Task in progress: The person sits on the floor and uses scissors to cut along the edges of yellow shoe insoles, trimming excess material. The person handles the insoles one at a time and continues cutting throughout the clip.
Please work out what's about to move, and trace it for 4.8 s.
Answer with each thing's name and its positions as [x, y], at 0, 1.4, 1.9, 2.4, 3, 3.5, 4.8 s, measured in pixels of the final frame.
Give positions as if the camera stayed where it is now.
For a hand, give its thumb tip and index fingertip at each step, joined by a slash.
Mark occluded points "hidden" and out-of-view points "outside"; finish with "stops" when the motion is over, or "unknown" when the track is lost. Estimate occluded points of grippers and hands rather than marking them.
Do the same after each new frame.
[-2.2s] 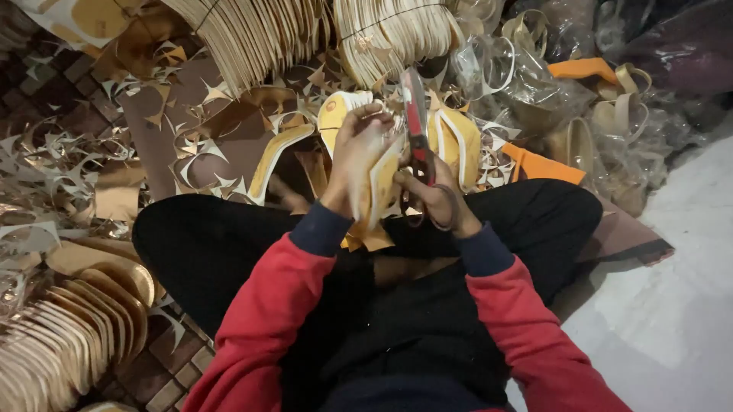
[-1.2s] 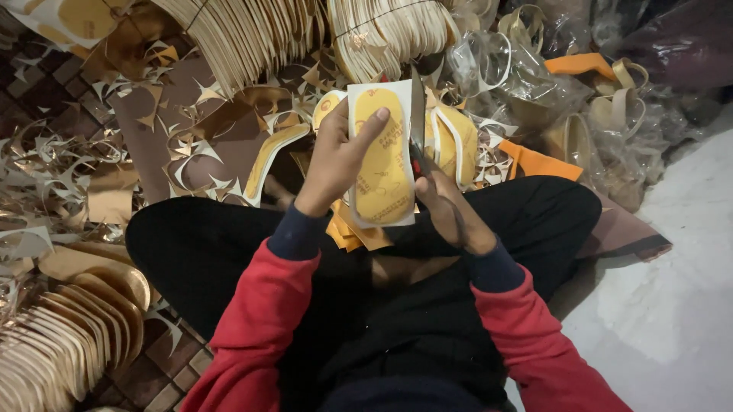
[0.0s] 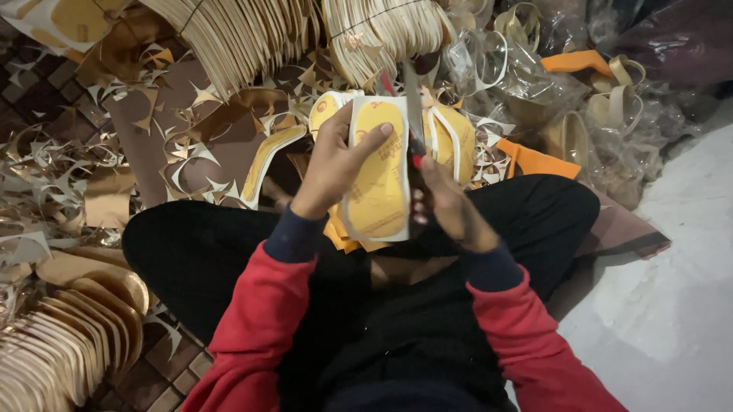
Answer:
red-handled scissors: [416, 147] [406, 151] [442, 130] [414, 160] [417, 147] [426, 146] [426, 146]
yellow insole with white border: [378, 169] [330, 95] [388, 121] [365, 142] [368, 152] [325, 106] [355, 116]
left hand: [391, 126]/[383, 108] [376, 100]/[368, 94] [435, 153]/[412, 147] [375, 99]/[366, 110] [397, 125]/[384, 129] [349, 136]/[361, 111] [379, 133]/[373, 106]
right hand: [420, 156]/[386, 153] [409, 165]/[378, 179] [429, 146]/[426, 151] [416, 180]/[394, 172] [426, 155]/[406, 182] [432, 160]/[420, 181] [440, 151]/[425, 185]

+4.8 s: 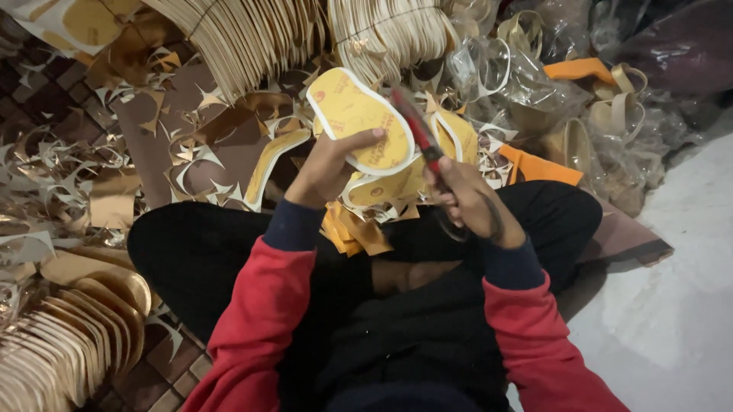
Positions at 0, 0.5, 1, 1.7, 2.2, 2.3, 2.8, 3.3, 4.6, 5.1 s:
red-handled scissors: [429, 151] [501, 122] [452, 132] [418, 161] [416, 157] [418, 152] [418, 149] [418, 154] [429, 156] [418, 152]
yellow insole with white border: [360, 121] [449, 118] [447, 126] [445, 141] stops
yellow insole with white border: hidden hidden [409, 148] [378, 155] [378, 157] [380, 157] [381, 159] [380, 163] [373, 185] [340, 141]
left hand: [383, 138]/[377, 112] [411, 173]/[392, 148] [412, 165]/[392, 126] [388, 116]/[383, 118] [385, 119]/[380, 114] [391, 123]/[384, 118] [394, 120]/[390, 124] [394, 122]/[390, 127] [395, 141]/[392, 146] [367, 112]/[376, 103]
right hand: [443, 156]/[428, 189] [473, 139]/[482, 137] [438, 148]/[437, 157] [403, 171]/[395, 166] [416, 160]/[401, 184] [421, 158]/[406, 186] [416, 159]/[401, 183] [415, 163]/[400, 192] [436, 163]/[421, 191] [411, 163]/[404, 181]

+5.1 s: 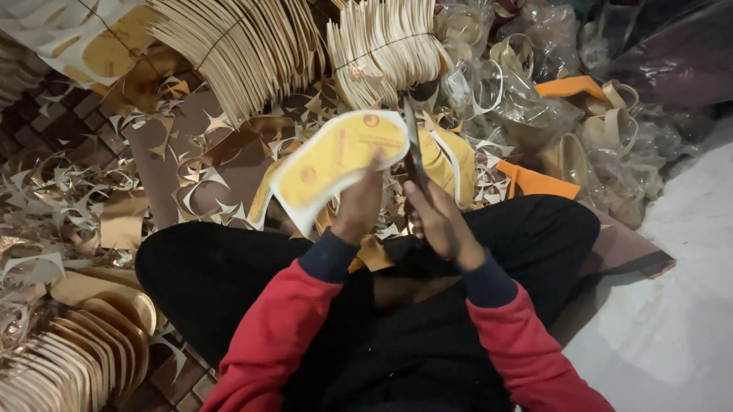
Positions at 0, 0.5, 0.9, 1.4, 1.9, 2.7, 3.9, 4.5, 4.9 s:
yellow insole with white border: [340, 160] [342, 144] [349, 137] [360, 145] [378, 175] [371, 189] [353, 138] [338, 145] [346, 143]
left hand: [365, 133]/[374, 124] [373, 135]/[360, 124] [377, 137]/[365, 127] [392, 150]/[386, 138] [380, 125]/[375, 146] [395, 155]/[382, 164] [382, 136]/[370, 124] [372, 138]/[361, 127] [375, 139]/[365, 127]
right hand: [408, 180]/[403, 198] [411, 180]/[388, 206] [421, 171]/[403, 194] [430, 175]/[422, 202] [402, 185]/[404, 185] [419, 180]/[406, 201] [418, 169]/[392, 179] [403, 173]/[376, 194] [414, 171]/[391, 197]

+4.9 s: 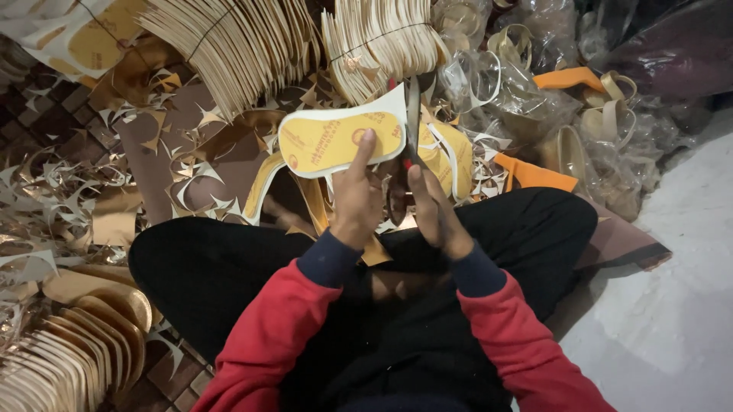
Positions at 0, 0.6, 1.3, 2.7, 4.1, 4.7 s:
red-handled scissors: [409, 158] [419, 157] [422, 173] [450, 139] [437, 155] [410, 166]
yellow insole with white border: [341, 137] [352, 128] [357, 134] [395, 157] [425, 162] [425, 162]
yellow insole with white border: hidden hidden hidden hidden [289, 136] [378, 182]
left hand: [370, 133]/[361, 122] [383, 131]/[373, 120] [364, 113]/[370, 120] [412, 144]/[409, 150] [282, 111]/[289, 104] [338, 127]/[386, 135]
right hand: [411, 166]/[387, 193] [431, 163]/[396, 182] [428, 183]/[432, 217] [433, 151]/[425, 166] [418, 164]/[416, 163] [386, 186]/[398, 183]

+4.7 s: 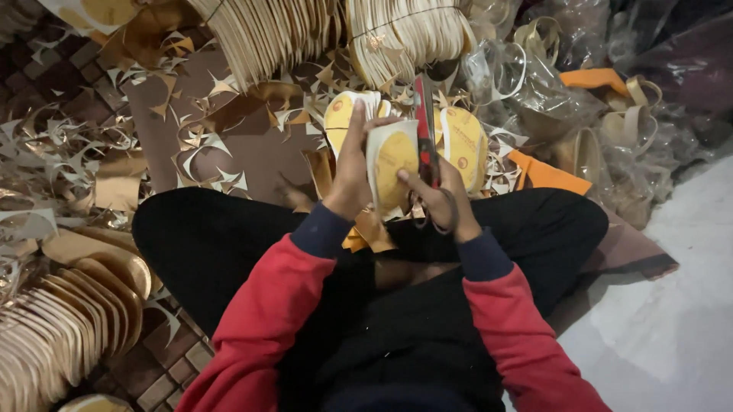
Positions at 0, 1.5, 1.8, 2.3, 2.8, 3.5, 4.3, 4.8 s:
red-handled scissors: [427, 152] [424, 154] [428, 154] [446, 155] [419, 156] [427, 149] [467, 133] [426, 158]
yellow insole with white border: [393, 166] [386, 156] [385, 158] [355, 133] [347, 107] [358, 109] [389, 126] [380, 153]
left hand: [359, 104]/[406, 118] [401, 117]/[395, 120] [383, 133]/[374, 133] [395, 144]/[393, 124] [362, 98]/[366, 90] [365, 98]/[369, 96] [415, 140]/[410, 126] [389, 104]/[381, 111]
right hand: [400, 171]/[412, 169] [417, 165]/[401, 168] [429, 160]/[403, 169] [453, 165]/[438, 192] [407, 180]/[397, 171] [433, 159]/[414, 184] [462, 139]/[441, 152] [430, 172]/[410, 173]

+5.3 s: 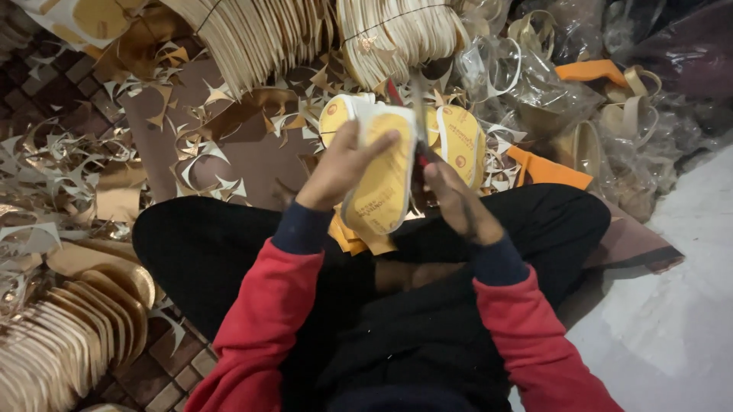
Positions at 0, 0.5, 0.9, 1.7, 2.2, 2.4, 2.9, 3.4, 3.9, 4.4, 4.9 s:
red-handled scissors: [423, 152] [434, 174] [443, 134] [434, 167] [416, 161] [418, 150] [429, 160] [425, 166] [425, 172] [424, 190] [428, 205]
yellow insole with white border: [380, 172] [363, 193] [380, 193] [391, 92] [343, 103] [348, 109] [361, 110] [365, 117] [367, 112] [375, 113] [393, 120]
left hand: [415, 132]/[390, 136] [394, 165]/[383, 174] [409, 160]/[402, 154] [407, 127]/[394, 114] [368, 95]/[362, 94] [372, 103]/[365, 99] [389, 117]/[380, 108] [364, 99]/[369, 107] [370, 102]/[371, 107] [374, 104]/[378, 108] [394, 113]/[398, 117]
right hand: [424, 161]/[398, 168] [439, 183]/[445, 211] [416, 157]/[421, 149] [415, 175]/[411, 182] [401, 192]/[394, 178] [412, 164]/[394, 182] [433, 175]/[426, 198] [425, 182]/[429, 208] [419, 175]/[417, 209] [416, 169]/[403, 196] [424, 153]/[405, 186]

